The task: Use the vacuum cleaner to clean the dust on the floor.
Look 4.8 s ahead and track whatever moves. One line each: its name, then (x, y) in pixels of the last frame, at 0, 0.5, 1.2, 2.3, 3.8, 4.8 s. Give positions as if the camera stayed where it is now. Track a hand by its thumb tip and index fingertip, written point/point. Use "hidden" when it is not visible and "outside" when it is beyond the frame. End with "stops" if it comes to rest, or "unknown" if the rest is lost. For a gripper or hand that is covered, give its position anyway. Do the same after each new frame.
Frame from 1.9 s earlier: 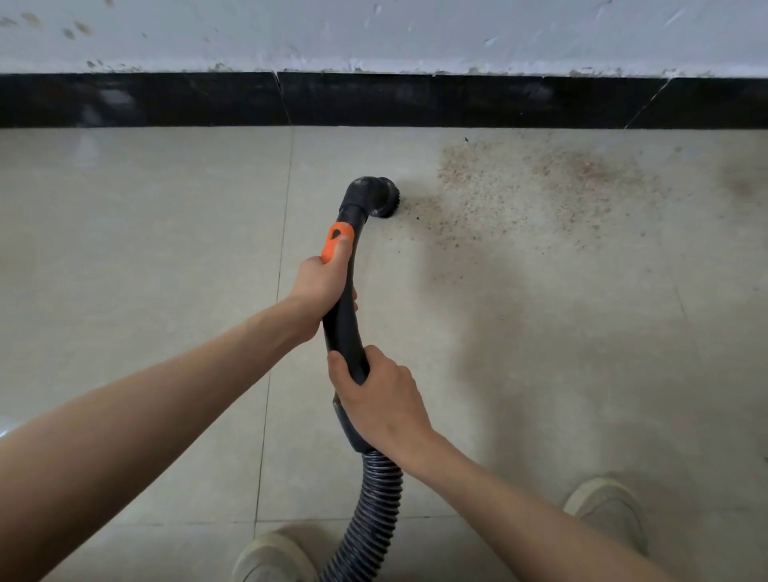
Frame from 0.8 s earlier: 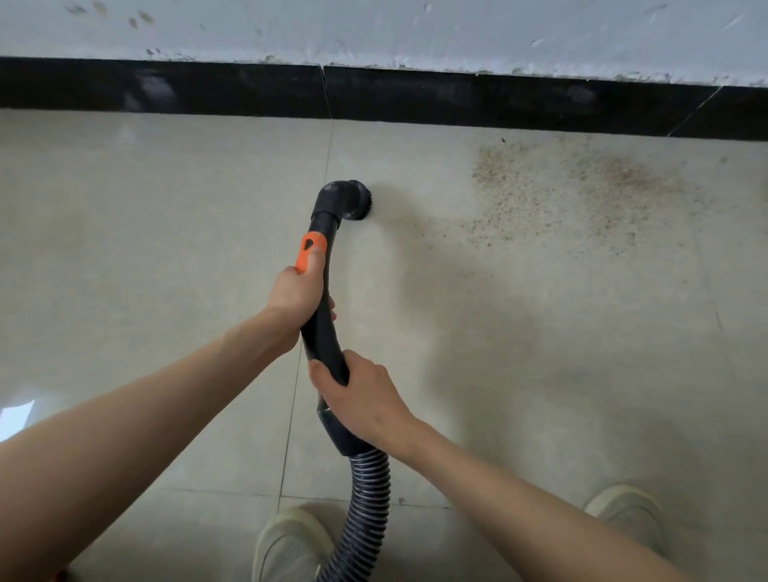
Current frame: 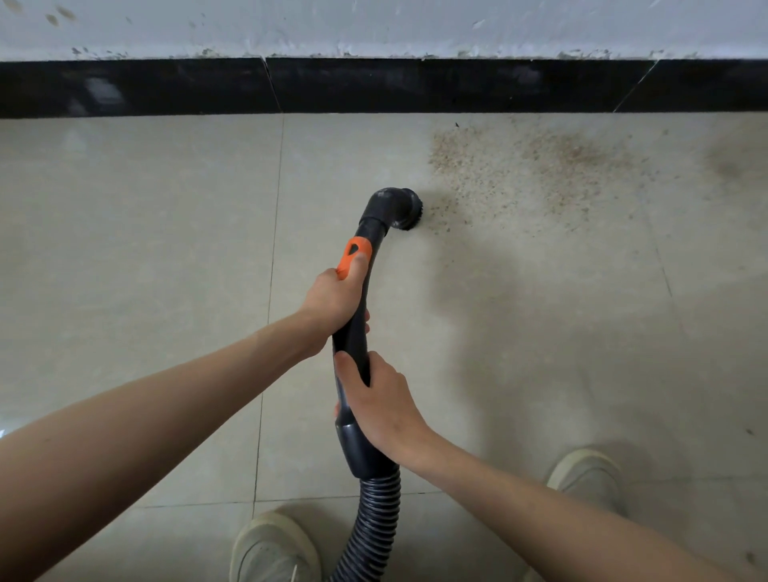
black vacuum hose with wand and brush nozzle: (350, 340) (339, 319) (375, 379) (319, 409) (417, 484) hidden
left hand: (364, 250)/(360, 286) (355, 233)/(352, 274) (397, 285)/(386, 325) (333, 279)/(327, 339) (478, 366)/(451, 388) unknown
right hand: (334, 353)/(339, 378) (318, 334)/(330, 364) (360, 398)/(359, 425) (320, 447)/(314, 461) (468, 324)/(469, 348) unknown

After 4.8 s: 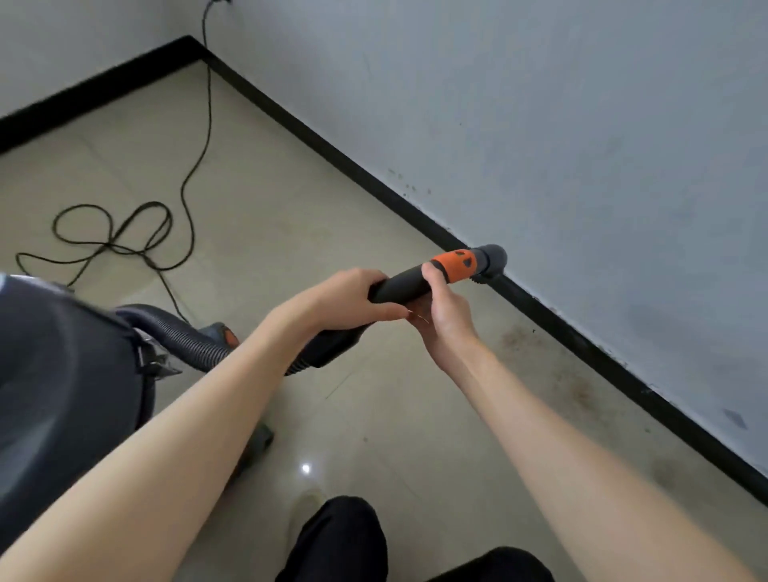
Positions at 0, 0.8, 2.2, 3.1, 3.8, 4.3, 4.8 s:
black vacuum hose with wand and brush nozzle: (398, 289) outside outside hidden hidden hidden hidden
left hand: (406, 307)/(391, 299) outside outside unknown
right hand: (418, 269)/(407, 285) outside outside unknown

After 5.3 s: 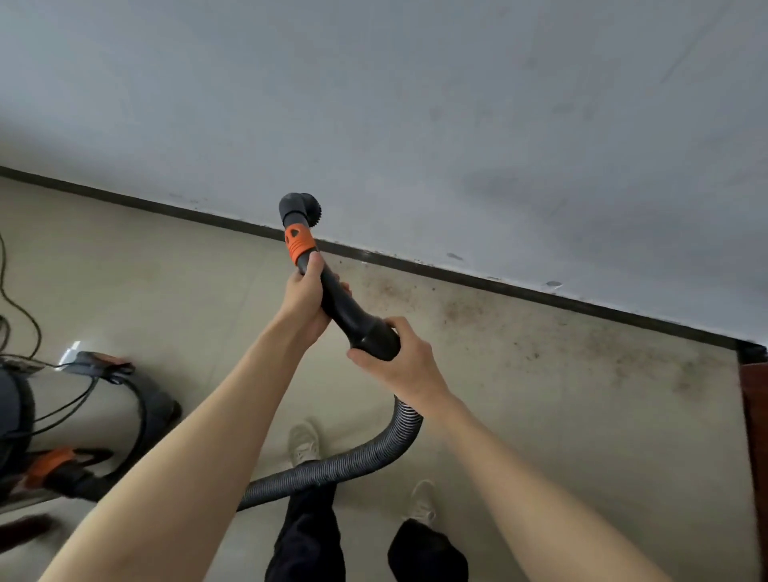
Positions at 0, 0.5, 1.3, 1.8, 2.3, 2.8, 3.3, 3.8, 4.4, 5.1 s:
black vacuum hose with wand and brush nozzle: (350, 317) (293, 300) (320, 312) (352, 320) (375, 328) (373, 330) (316, 315) (316, 307) (321, 322) (351, 329)
left hand: (321, 256)/(329, 270) (276, 261)/(291, 276) (310, 288)/(310, 293) (345, 294)/(343, 299) (369, 302)/(369, 309) (373, 303)/(372, 309) (308, 290)/(308, 295) (308, 281)/(307, 287) (317, 296)/(315, 302) (354, 304)/(351, 308)
right hand: (350, 353)/(373, 330) (292, 313)/(304, 315) (318, 322)/(325, 320) (349, 330)/(356, 330) (370, 338)/(379, 341) (367, 340)/(374, 345) (314, 326)/(323, 327) (312, 315)/(320, 318) (319, 332)/(326, 335) (345, 339)/(352, 345)

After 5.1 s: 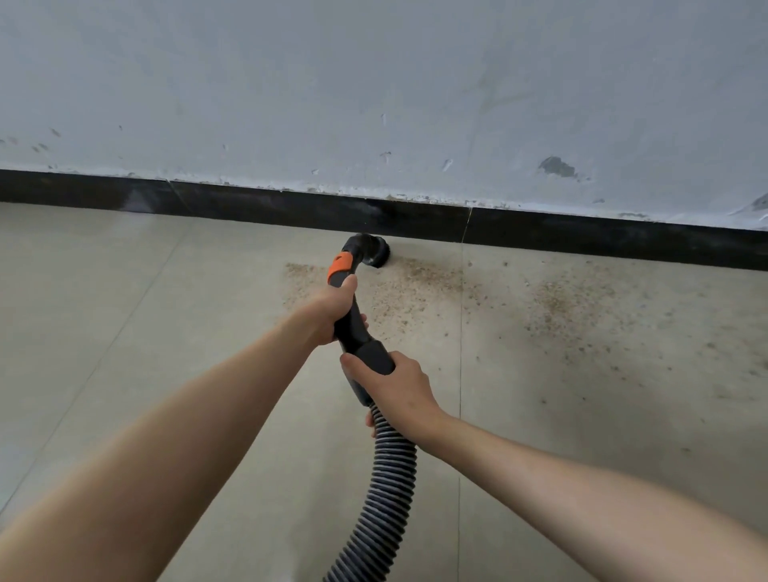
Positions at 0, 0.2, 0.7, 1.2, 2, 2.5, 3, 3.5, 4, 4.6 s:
black vacuum hose with wand and brush nozzle: (354, 336) (384, 337) (335, 320) (240, 339) (317, 359) (372, 362) (384, 359) (258, 324) (255, 371) (284, 384)
left hand: (356, 279)/(349, 298) (389, 278)/(382, 300) (335, 264)/(331, 283) (238, 282)/(234, 303) (318, 298)/(315, 318) (377, 298)/(368, 316) (391, 293)/(385, 314) (257, 273)/(250, 290) (249, 314)/(242, 328) (273, 320)/(271, 337)
right hand: (343, 355)/(364, 372) (371, 354)/(391, 372) (322, 333)/(342, 351) (228, 359)/(257, 376) (302, 385)/(327, 405) (362, 385)/(381, 405) (372, 376)/(390, 395) (248, 344)/(278, 363) (245, 397)/(277, 413) (263, 405)/(291, 424)

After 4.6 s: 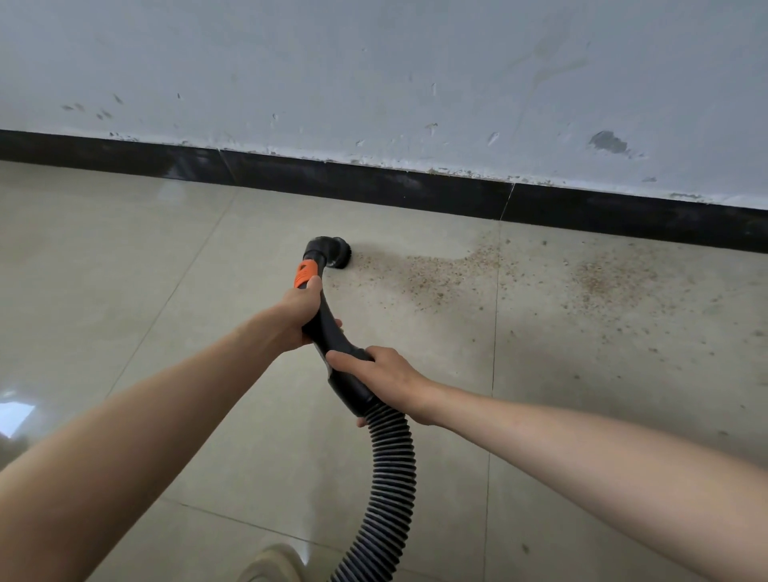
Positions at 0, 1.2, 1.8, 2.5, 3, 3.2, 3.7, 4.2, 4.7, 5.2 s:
black vacuum hose with wand and brush nozzle: (331, 340) (427, 327) (355, 314) (278, 385) (314, 370) (324, 408) (330, 373) (360, 381) (450, 384) (416, 377)
left hand: (321, 281)/(317, 298) (442, 271)/(434, 292) (353, 256)/(352, 281) (263, 324)/(266, 347) (303, 310)/(307, 331) (305, 347)/(311, 368) (313, 310)/(305, 333) (345, 319)/(338, 339) (441, 315)/(426, 335) (404, 308)/(389, 328)
right hand: (318, 353)/(339, 375) (420, 322)/(419, 334) (345, 310)/(357, 336) (265, 390)/(289, 414) (298, 375)/(318, 403) (311, 420)/(335, 442) (313, 379)/(332, 407) (348, 389)/(370, 422) (442, 388)/(463, 425) (405, 381)/(420, 413)

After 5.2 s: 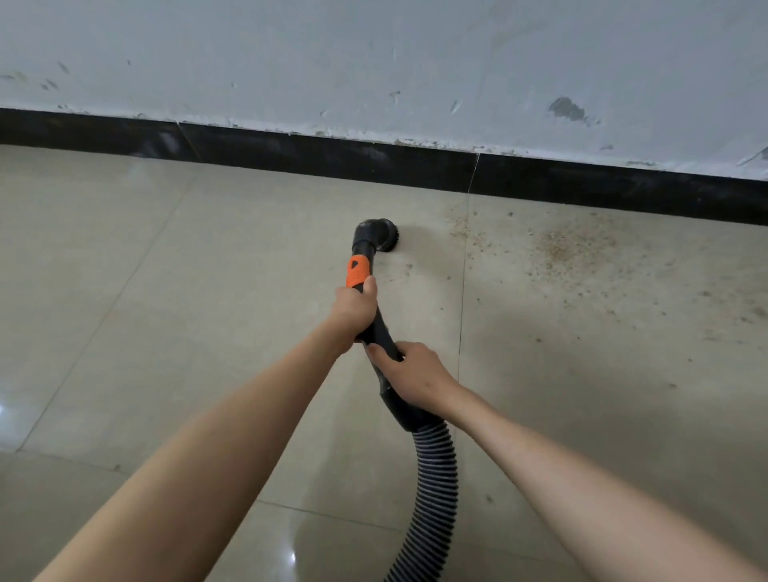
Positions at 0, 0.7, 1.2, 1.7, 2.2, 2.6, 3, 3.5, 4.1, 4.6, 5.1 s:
black vacuum hose with wand and brush nozzle: (382, 342) (331, 386) (395, 382) (413, 380) (332, 414) (385, 427) (406, 410) (324, 417) (412, 462) (438, 401) (435, 354)
left hand: (370, 277)/(357, 298) (313, 324)/(308, 345) (387, 312)/(373, 331) (407, 310)/(391, 326) (312, 342)/(309, 365) (369, 344)/(356, 364) (406, 337)/(395, 357) (311, 356)/(315, 375) (406, 389)/(403, 413) (436, 338)/(436, 366) (432, 276)/(428, 303)
right hand: (368, 343)/(383, 374) (315, 398)/(341, 428) (384, 388)/(403, 424) (402, 384)/(415, 419) (329, 436)/(355, 455) (381, 451)/(405, 480) (398, 421)/(405, 446) (316, 428)/(339, 457) (407, 478)/(423, 523) (428, 403)/(437, 442) (436, 381)/(445, 398)

